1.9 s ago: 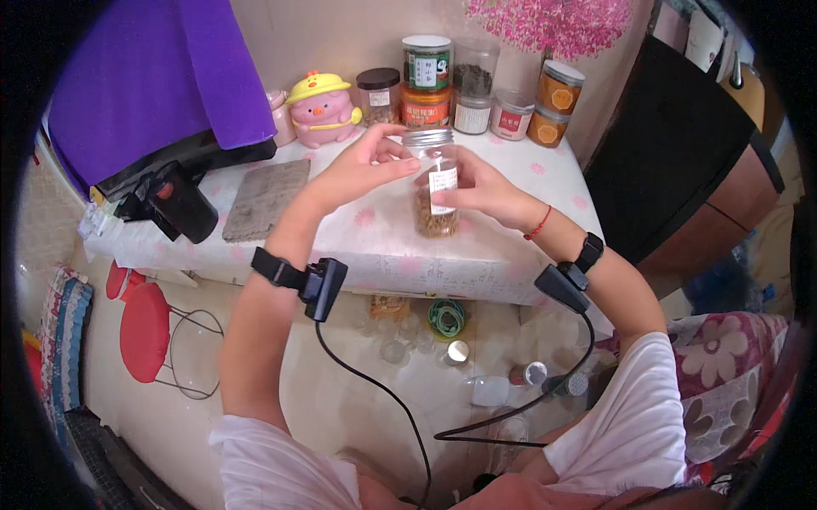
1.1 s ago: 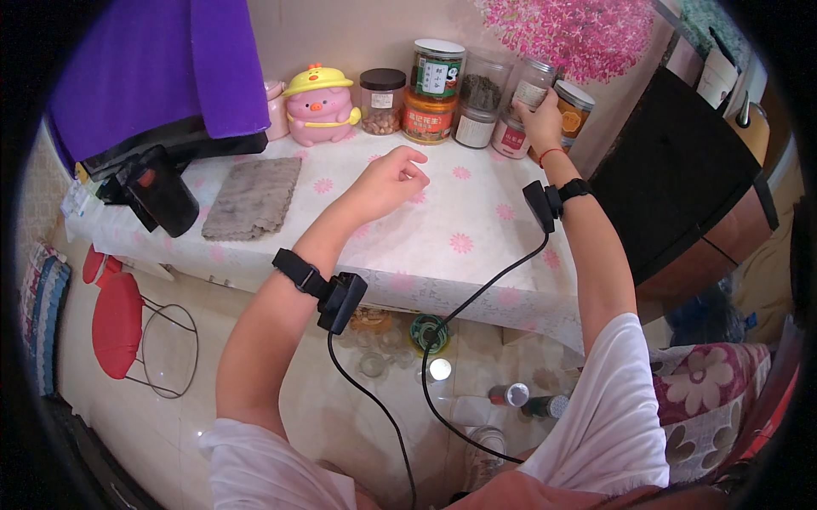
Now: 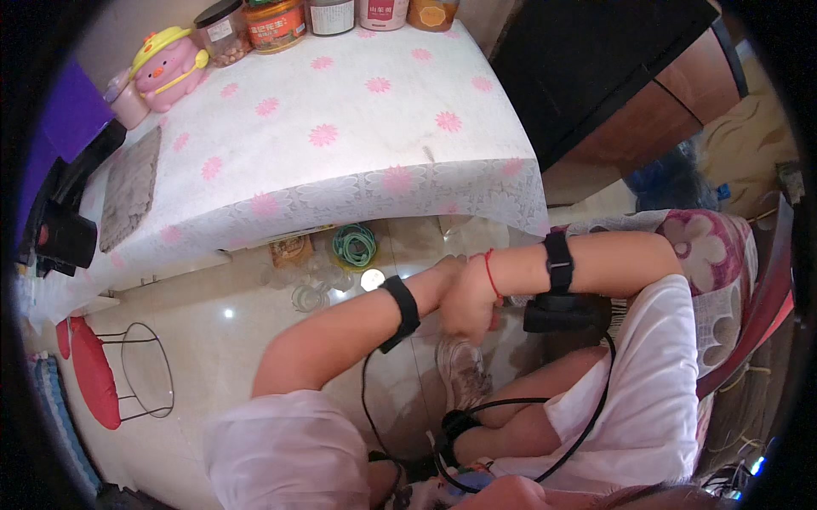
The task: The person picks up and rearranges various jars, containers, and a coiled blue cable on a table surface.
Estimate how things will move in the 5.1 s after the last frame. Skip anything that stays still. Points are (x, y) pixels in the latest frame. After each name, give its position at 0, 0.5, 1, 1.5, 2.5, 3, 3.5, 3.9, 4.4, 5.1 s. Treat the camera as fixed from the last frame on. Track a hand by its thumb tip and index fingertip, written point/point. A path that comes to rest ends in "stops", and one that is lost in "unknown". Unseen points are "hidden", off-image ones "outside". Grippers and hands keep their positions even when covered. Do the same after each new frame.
small jar with red label: (467, 286) (473, 281) (388, 225) (201, 103) (165, 100) (164, 97) (164, 97) (164, 97) (166, 94) (157, 102)
tall jar with green label: (500, 297) (498, 295) (455, 266) (271, 150) (294, 63) (293, 62) (290, 61) (299, 59) (298, 59) (202, 62)
gray cloth: (130, 189) (130, 189) (130, 189) (130, 189) (130, 189) (116, 206) (144, 204) (120, 212) (121, 205) (121, 205)
left hand: (475, 289)/(487, 271) (467, 296)/(473, 268) (387, 267)/(407, 186) (201, 81)/(189, 67) (181, 106)/(157, 98) (152, 143)/(147, 135) (141, 152)/(129, 149) (133, 148)/(130, 156) (193, 112)/(162, 116) (182, 110)/(165, 127)
right hand: (477, 334)/(485, 319) (519, 319)/(493, 286) (485, 305)/(464, 283) (318, 162)/(294, 103) (278, 98)/(308, 52) (282, 104)/(310, 50) (278, 104)/(312, 54) (283, 104)/(317, 55) (289, 103)/(316, 56) (224, 99)/(242, 46)

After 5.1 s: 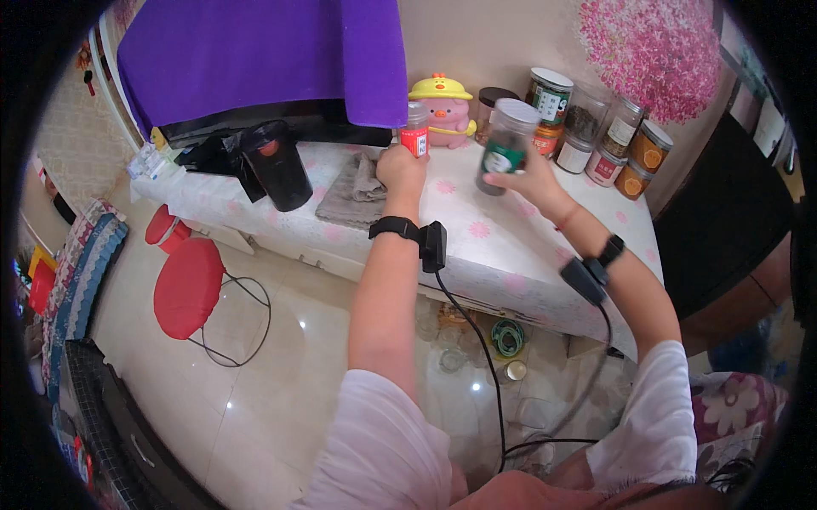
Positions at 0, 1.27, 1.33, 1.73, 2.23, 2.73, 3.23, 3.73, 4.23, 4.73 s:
small jar with red label: (412, 133) (406, 135) (411, 134) (412, 132) (410, 137) (414, 147) (414, 144) (466, 129) (505, 62) (517, 63)
tall jar with green label: (506, 148) (431, 128) (436, 126) (441, 126) (434, 126) (406, 102) stops
left hand: (426, 154)/(401, 155) (427, 156)/(408, 156) (427, 157)/(407, 154) (429, 153)/(410, 155) (431, 161)/(399, 153) (426, 177)/(404, 163) (417, 170)/(395, 157) (456, 158)/(430, 139) (485, 70)/(457, 57) (488, 85)/(466, 63)
right hand: (494, 181)/(510, 143) (441, 151)/(462, 127) (439, 150)/(458, 126) (445, 149)/(464, 122) (441, 151)/(457, 121) (416, 144)/(426, 123) (427, 156)/(433, 142) (461, 150)/(466, 130) (495, 137)/(502, 131) (494, 159)/(504, 145)

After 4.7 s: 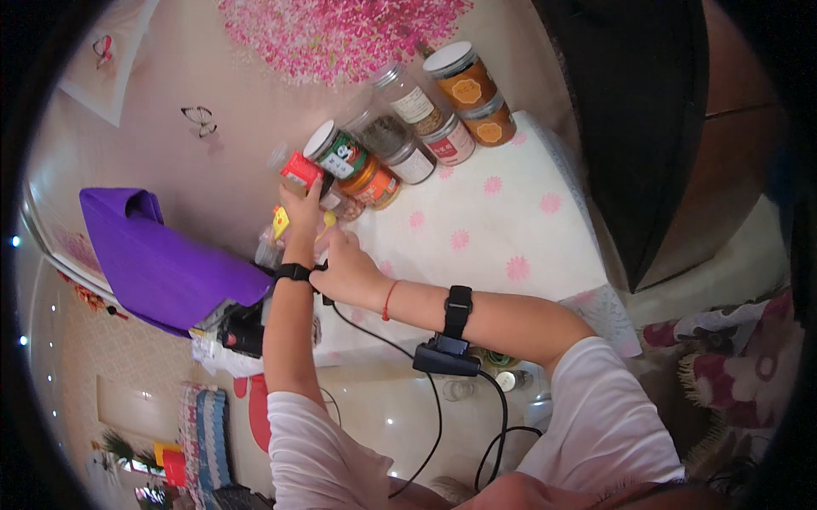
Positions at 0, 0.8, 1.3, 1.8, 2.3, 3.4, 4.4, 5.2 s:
glass bottle with gold lid: (508, 381) (514, 383) (517, 384) (466, 400) (399, 287) (424, 260) (416, 243) (409, 272)
left hand: (320, 179)/(298, 174) (452, 404)/(454, 400) (450, 410)/(451, 407) (460, 430)/(464, 397) (414, 338)/(406, 304) (429, 318)/(418, 271) (406, 311)/(384, 275) (414, 328)/(408, 290)
right hand: (318, 277)/(328, 248) (433, 403)/(430, 395) (524, 392)/(518, 367) (476, 403)/(454, 377) (402, 306)/(405, 283) (427, 263)/(408, 236) (415, 230)/(406, 215) (397, 273)/(396, 239)

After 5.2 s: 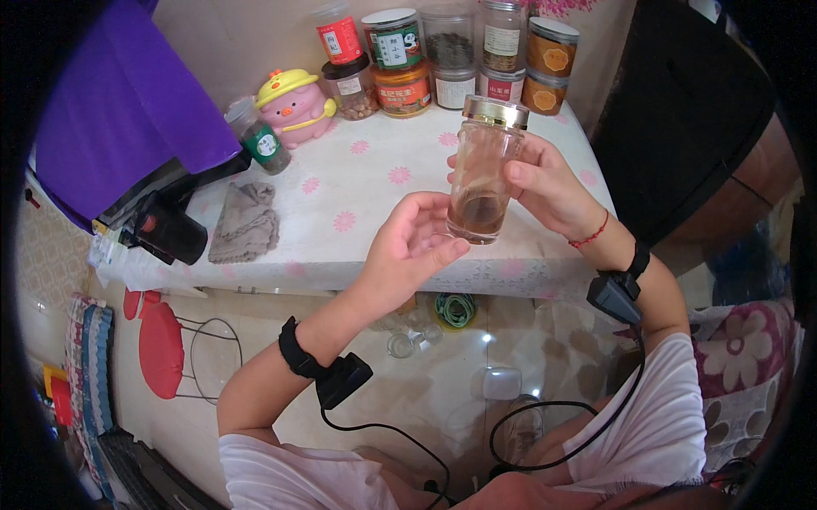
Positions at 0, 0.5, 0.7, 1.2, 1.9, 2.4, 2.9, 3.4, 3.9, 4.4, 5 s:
glass bottle with gold lid: (485, 171) (495, 171) (496, 169) (561, 105) (566, 103) (551, 116) (556, 105) (560, 103) (551, 109) stops
white tin with red stripe: (502, 384) (502, 384) (502, 384) (502, 384) (502, 384) (502, 387) (502, 391) (412, 350) (359, 197) (310, 132) (320, 125)
left hand: (463, 239)/(453, 195) (469, 243)/(456, 197) (467, 238)/(453, 194) (437, 219)/(436, 191) (486, 337)/(503, 328) (488, 384)/(527, 362) (484, 393)/(520, 367) (399, 374)/(446, 304) (319, 193)/(309, 150) (302, 120)/(269, 108) (309, 117)/(293, 93)
right hand: (511, 160)/(469, 134) (519, 172)/(471, 132) (520, 171)/(471, 129) (554, 101)/(551, 85) (559, 110)/(576, 95) (556, 119)/(559, 102) (551, 119)/(564, 101) (553, 120)/(563, 102) (551, 132)/(555, 109) stops

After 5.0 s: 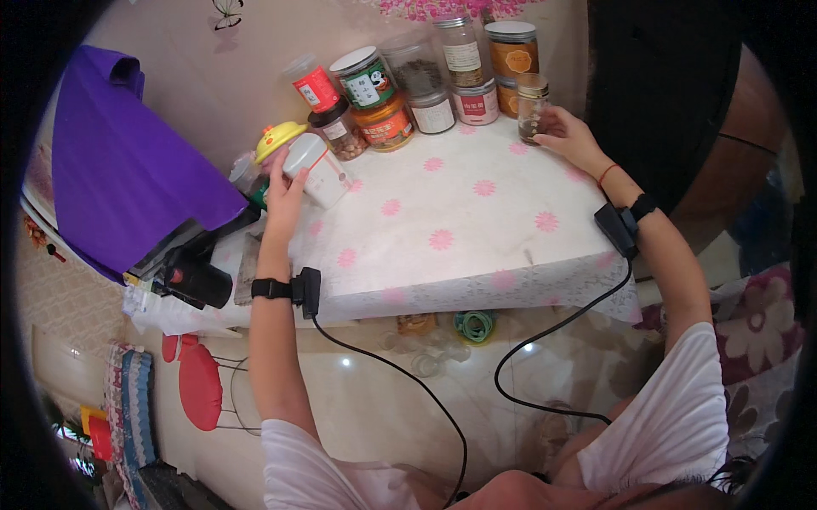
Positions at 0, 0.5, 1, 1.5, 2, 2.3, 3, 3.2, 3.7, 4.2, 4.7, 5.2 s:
glass bottle with gold lid: (532, 110) (502, 125) (489, 124) (489, 124) (489, 124) (489, 124) (492, 109) (499, 110) (496, 111) stops
white tin with red stripe: (318, 171) (380, 176) (498, 180) (559, 133) (550, 107) (543, 106) (530, 117) stops
left hand: (306, 165)/(288, 145) (354, 177)/(342, 141) (484, 191)/(473, 136) (496, 198)/(487, 151) (470, 210)/(474, 188) (454, 208)/(459, 195) (456, 212)/(462, 205) (460, 214)/(466, 208) (460, 213)/(467, 209) (464, 381)/(474, 375) (415, 378)/(426, 372) (420, 371)/(425, 365)
right hand: (539, 136)/(540, 112) (518, 147)/(517, 122) (519, 191)/(530, 114) (563, 138)/(571, 94) (549, 104)/(559, 65) (545, 88)/(546, 42) (492, 93)/(490, 70) (496, 90)/(497, 68) (505, 91)/(499, 67) (469, 274)/(462, 266) (508, 353)/(496, 338) (477, 358)/(459, 345)

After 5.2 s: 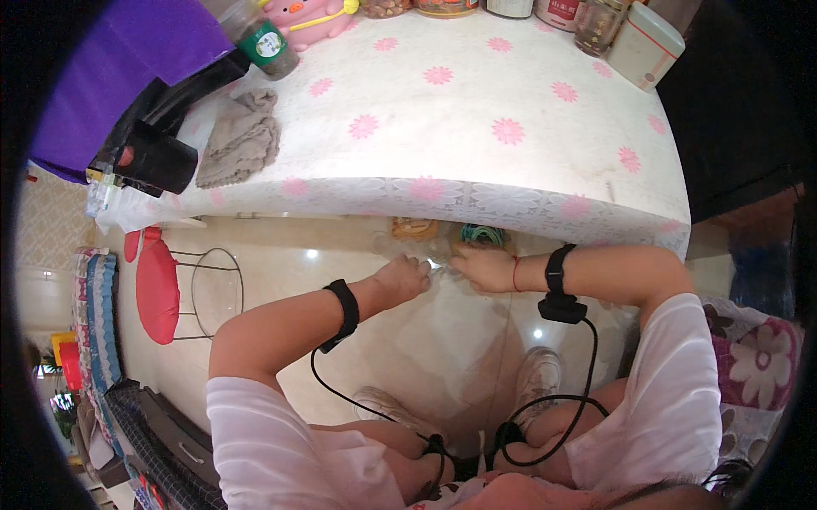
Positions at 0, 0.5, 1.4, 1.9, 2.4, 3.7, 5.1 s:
clear glass mug: (440, 272) (420, 277) (547, 275) (437, 63) (397, 47) (399, 71) (487, 3)
left hand: (408, 285)/(415, 278) (410, 292)/(414, 287) (414, 286)/(390, 266) (436, 79)/(419, 63) (356, 45)/(350, 42) (396, 65)/(384, 53) (391, 97)/(397, 90)
right hand: (475, 281)/(457, 262) (472, 278)/(473, 273) (437, 301)/(432, 283) (478, 94)/(472, 75) (428, 86)/(437, 81) (413, 68)/(424, 61) (505, 13)/(515, 18)

